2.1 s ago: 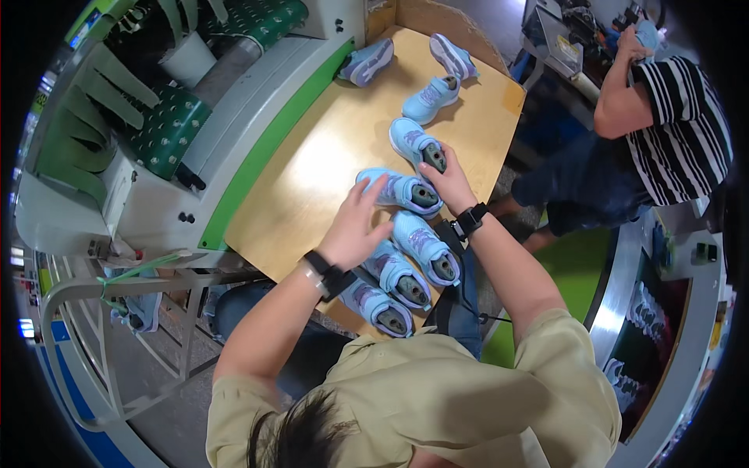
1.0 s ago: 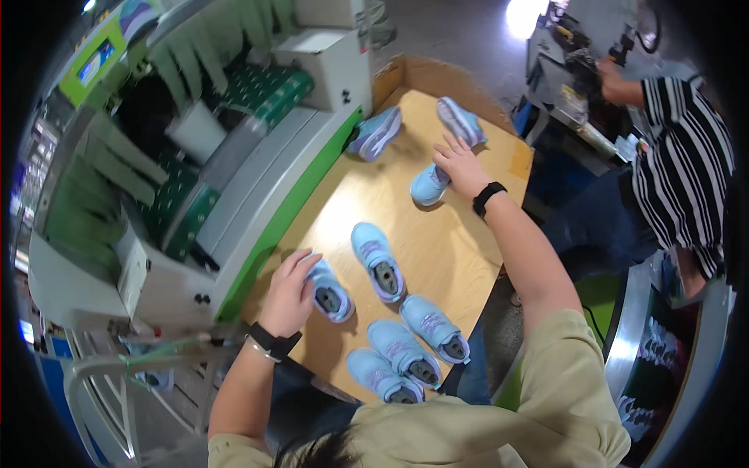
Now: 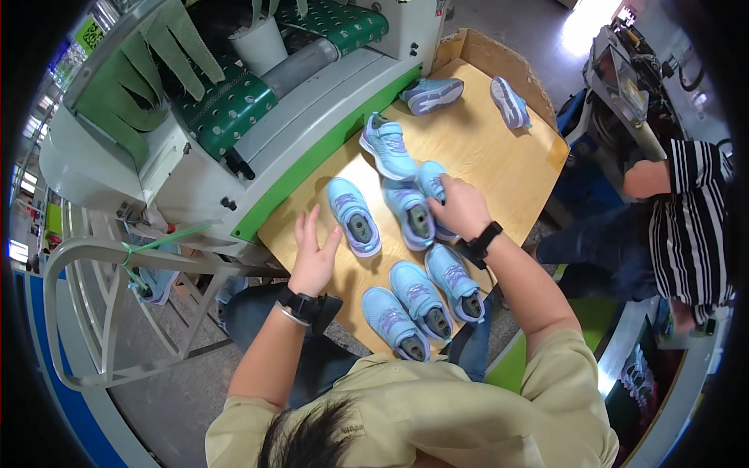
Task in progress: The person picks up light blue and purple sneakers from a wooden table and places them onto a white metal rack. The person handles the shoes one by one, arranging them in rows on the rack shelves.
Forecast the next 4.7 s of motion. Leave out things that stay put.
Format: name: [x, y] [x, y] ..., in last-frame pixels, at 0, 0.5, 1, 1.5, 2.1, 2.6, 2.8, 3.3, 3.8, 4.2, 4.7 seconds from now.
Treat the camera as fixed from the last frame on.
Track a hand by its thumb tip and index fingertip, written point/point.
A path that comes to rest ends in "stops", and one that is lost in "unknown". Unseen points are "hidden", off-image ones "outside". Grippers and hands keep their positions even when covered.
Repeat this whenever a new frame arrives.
light blue and purple sneaker: [435, 193] [398, 219] [398, 219] [398, 208] outside [306, 6] [306, 6] [306, 6] [306, 6] [306, 6] hidden
light blue and purple sneaker: [432, 95] [432, 95] [432, 95] [432, 95] [432, 95] [432, 104] [431, 117] [362, 212] [303, 173] [241, 79] [216, 67]
light blue and purple sneaker: [389, 146] [389, 146] [352, 146] [223, 66] [214, 66] stops
light blue and purple sneaker: hidden hidden hidden hidden hidden hidden [507, 157] [507, 157] [425, 156] [422, 168] [329, 16]
left hand: [337, 230]/[316, 207] [358, 250]/[318, 213] [378, 221]/[306, 163] [250, 68]/[199, 56] [376, 224]/[360, 186] [369, 232]/[356, 206] [367, 228]/[355, 204] [378, 261]/[342, 168] [321, 213]/[286, 158] [249, 69]/[222, 62] [360, 227]/[346, 181]
right hand: [432, 200]/[444, 185] [389, 136]/[358, 116] [373, 174]/[380, 154] [402, 236]/[398, 185] [358, 19]/outside [422, 122]/[432, 89] [436, 122]/[439, 102] [390, 211]/[371, 188] [427, 175]/[440, 143] [430, 181]/[439, 150] [345, 33]/outside

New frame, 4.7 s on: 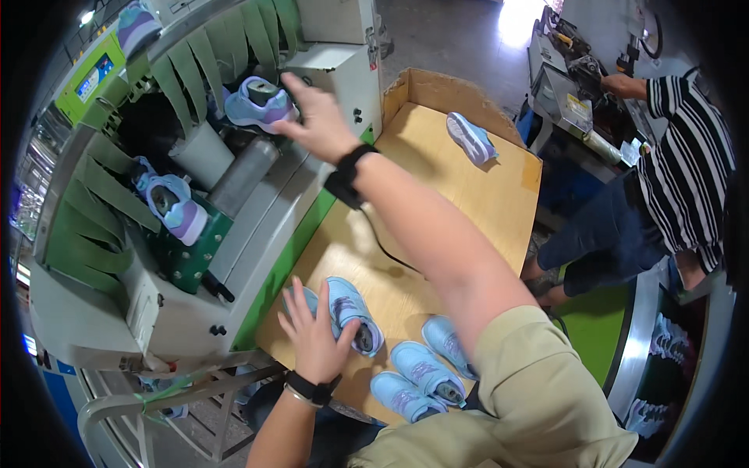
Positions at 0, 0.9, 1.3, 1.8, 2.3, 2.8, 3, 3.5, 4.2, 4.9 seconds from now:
light blue and purple sneaker: [353, 316] [353, 316] [353, 316] [350, 311] [329, 159] [240, 108] stops
light blue and purple sneaker: [448, 344] [448, 344] [448, 344] [448, 344] [448, 344] [448, 344] [448, 344] [448, 344] [453, 341] [342, 147]
light blue and purple sneaker: [470, 138] [456, 291] [440, 294] [173, 309] [173, 216] [165, 217] stops
light blue and purple sneaker: [260, 105] [237, 102] [237, 102] [237, 102] [237, 102] hidden hidden hidden hidden hidden
light blue and purple sneaker: hidden [416, 158] [416, 158] [416, 158] [416, 158] [416, 158] [427, 148] [492, 272] [260, 363] [160, 235]
left hand: [349, 323]/[323, 284] [350, 324]/[324, 297] [365, 366]/[311, 327] [213, 282]/[153, 251] [184, 210]/[153, 200] [208, 269]/[160, 244] [277, 350]/[251, 321] [342, 389]/[325, 362] [280, 352]/[224, 300] [191, 251]/[213, 227]
right hand: [278, 125]/[288, 79] [472, 324]/[483, 281] [452, 309]/[457, 267] [357, 356]/[347, 300] [344, 170]/[352, 123] [340, 165]/[350, 122] [421, 181]/[430, 141] [498, 280]/[501, 260] [464, 365]/[468, 328] [366, 166]/[393, 105]

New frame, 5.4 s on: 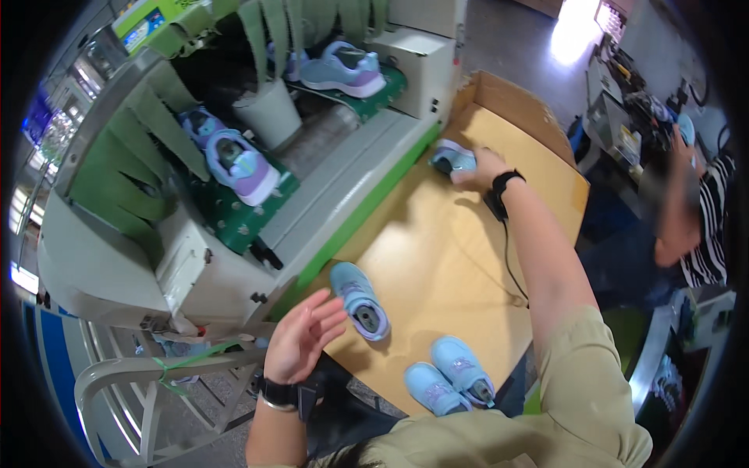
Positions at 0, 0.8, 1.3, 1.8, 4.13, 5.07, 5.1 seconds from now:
light blue and purple sneaker: [462, 371] [462, 371] [462, 371] [469, 357] [292, 73] stops
light blue and purple sneaker: [435, 390] [435, 390] [435, 388] [436, 375] [198, 144] stops
light blue and purple sneaker: [454, 158] [443, 290] [407, 271] [407, 271] [407, 271] [458, 224] [444, 191]
light blue and purple sneaker: hidden hidden hidden [460, 206] [426, 380] [202, 195] [202, 195]
left hand: [305, 307]/[323, 291] [399, 390]/[392, 364] [457, 432]/[446, 372] [452, 400]/[431, 358] [442, 413]/[450, 376] [343, 259]/[277, 216] [364, 290]/[308, 243]
right hand: [458, 182]/[472, 142] [443, 255]/[436, 229] [478, 329]/[468, 302] [472, 383]/[490, 345] [436, 282]/[443, 245] [469, 255]/[488, 203] [460, 216]/[481, 158]

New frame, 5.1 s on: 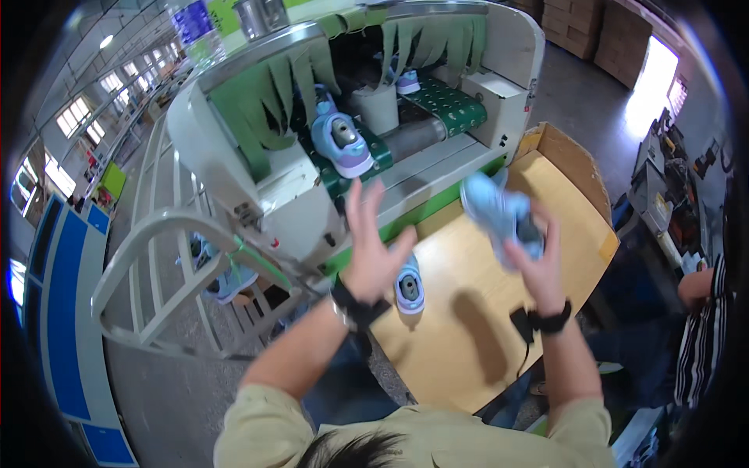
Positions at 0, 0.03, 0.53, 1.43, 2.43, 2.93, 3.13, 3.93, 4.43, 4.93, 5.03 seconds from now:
light blue and purple sneaker: [407, 281] [407, 281] [404, 275] [398, 276] [379, 204] [333, 133] [333, 133] [333, 133] [333, 133] hidden hidden
light blue and purple sneaker: [501, 216] [496, 187] [411, 96] [411, 96] [411, 96] hidden hidden hidden hidden hidden hidden
light blue and purple sneaker: [477, 207] [477, 207] [477, 207] [434, 305] [464, 192] [434, 126] [434, 126] [434, 126] [434, 126] hidden hidden
light blue and purple sneaker: hidden hidden hidden hidden [446, 215] [446, 215] [470, 279] [437, 309] [434, 306] [432, 312] [432, 312]
light blue and purple sneaker: [231, 278] [231, 278] [231, 278] [231, 278] [231, 278] [231, 278] [231, 278] [231, 278] [235, 284] [341, 355] [386, 348]
left hand: [409, 227]/[371, 178] [416, 258]/[387, 206] [421, 307]/[404, 267] [421, 355]/[370, 310] [409, 242]/[357, 189] [388, 225]/[354, 181] [397, 320]/[387, 282] [272, 324]/[246, 302] [241, 297]/[218, 286] [345, 380]/[320, 359] [394, 382]/[372, 353]
right hand: [504, 249]/[525, 214] [503, 214]/[526, 177] [444, 180]/[473, 159] [437, 342]/[460, 293] [473, 218]/[495, 177] [436, 206]/[448, 181] [483, 262]/[474, 266] [447, 317]/[463, 284] [445, 317]/[459, 284] [401, 398]/[407, 341] [402, 403]/[426, 334]

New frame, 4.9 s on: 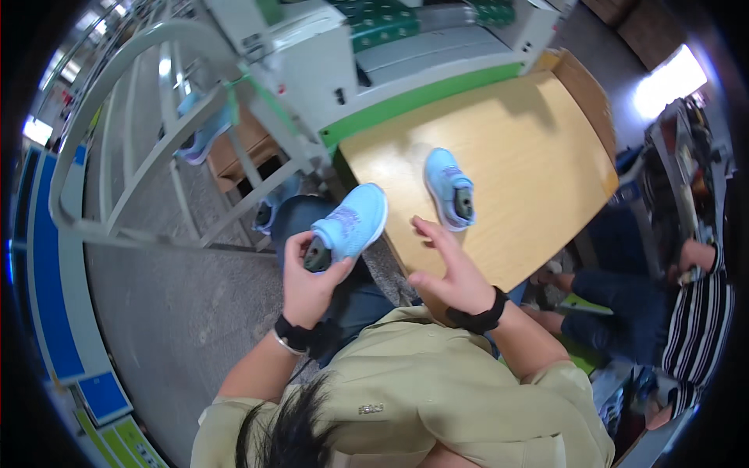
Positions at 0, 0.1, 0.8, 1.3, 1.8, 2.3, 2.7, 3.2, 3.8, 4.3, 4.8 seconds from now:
light blue and purple sneaker: [449, 188] [449, 188] [492, 203] outside outside outside outside outside outside outside hidden
light blue and purple sneaker: [348, 226] [405, 217] [451, 178] [382, 2] outside outside outside outside outside hidden hidden
light blue and purple sneaker: hidden hidden [555, 87] [555, 87] [560, 87] [551, 131] [460, 183] [449, 182] [445, 182] [443, 173] [452, 159]
light blue and purple sneaker: hidden hidden hidden hidden hidden hidden [199, 114] [199, 114] [206, 119] [212, 150] [236, 182]
left hand: [348, 260]/[320, 234] [408, 262]/[384, 225] [463, 210]/[453, 161] [412, 7]/outside [401, 149]/[411, 110] [292, 208]/[294, 191] [243, 174]/[221, 151] [211, 141]/[196, 132] [201, 146]/[188, 134] [217, 175]/[194, 164] [238, 202]/[210, 173]
right hand: [410, 285]/[422, 217] [416, 289]/[449, 207] [474, 233]/[511, 204] [502, 14]/outside [539, 86]/[547, 79] [542, 149]/[562, 134] [459, 217]/[481, 188] [452, 223]/[471, 185] [439, 219]/[464, 187] [437, 204]/[467, 177] [448, 186]/[472, 161]

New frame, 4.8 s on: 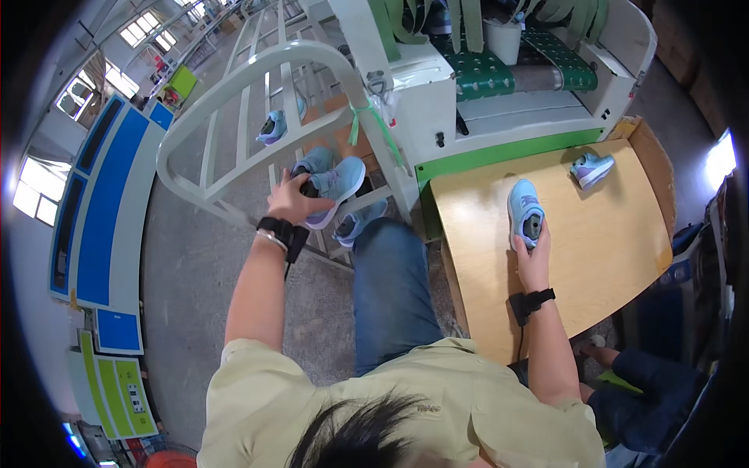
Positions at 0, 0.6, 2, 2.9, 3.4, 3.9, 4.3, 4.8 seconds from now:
light blue and purple sneaker: [525, 213] [528, 214] [541, 264] [536, 237] stops
light blue and purple sneaker: [334, 190] [385, 244] [521, 253] [504, 214] stops
light blue and purple sneaker: [311, 165] [369, 214] [491, 206] stops
light blue and purple sneaker: [279, 122] [279, 122] [279, 127] [431, 218] [444, 204] [448, 203] [443, 206] [454, 205]
light blue and purple sneaker: [591, 170] [591, 170] [591, 170] [591, 170] [591, 170] [600, 175] [568, 262] [564, 262]
left hand: [328, 208]/[306, 175] [366, 279]/[363, 241] [282, 131]/[261, 127] [427, 239]/[410, 218] [444, 232]/[430, 197] [453, 232]/[432, 199] [443, 230]/[424, 195] [542, 268]/[544, 226]
right hand: [517, 238]/[543, 218] [518, 239]/[546, 221] [524, 281]/[554, 256] [496, 238]/[522, 211] [575, 242]/[579, 227] [582, 188]/[587, 167] [564, 291]/[590, 269] [549, 286]/[581, 269]

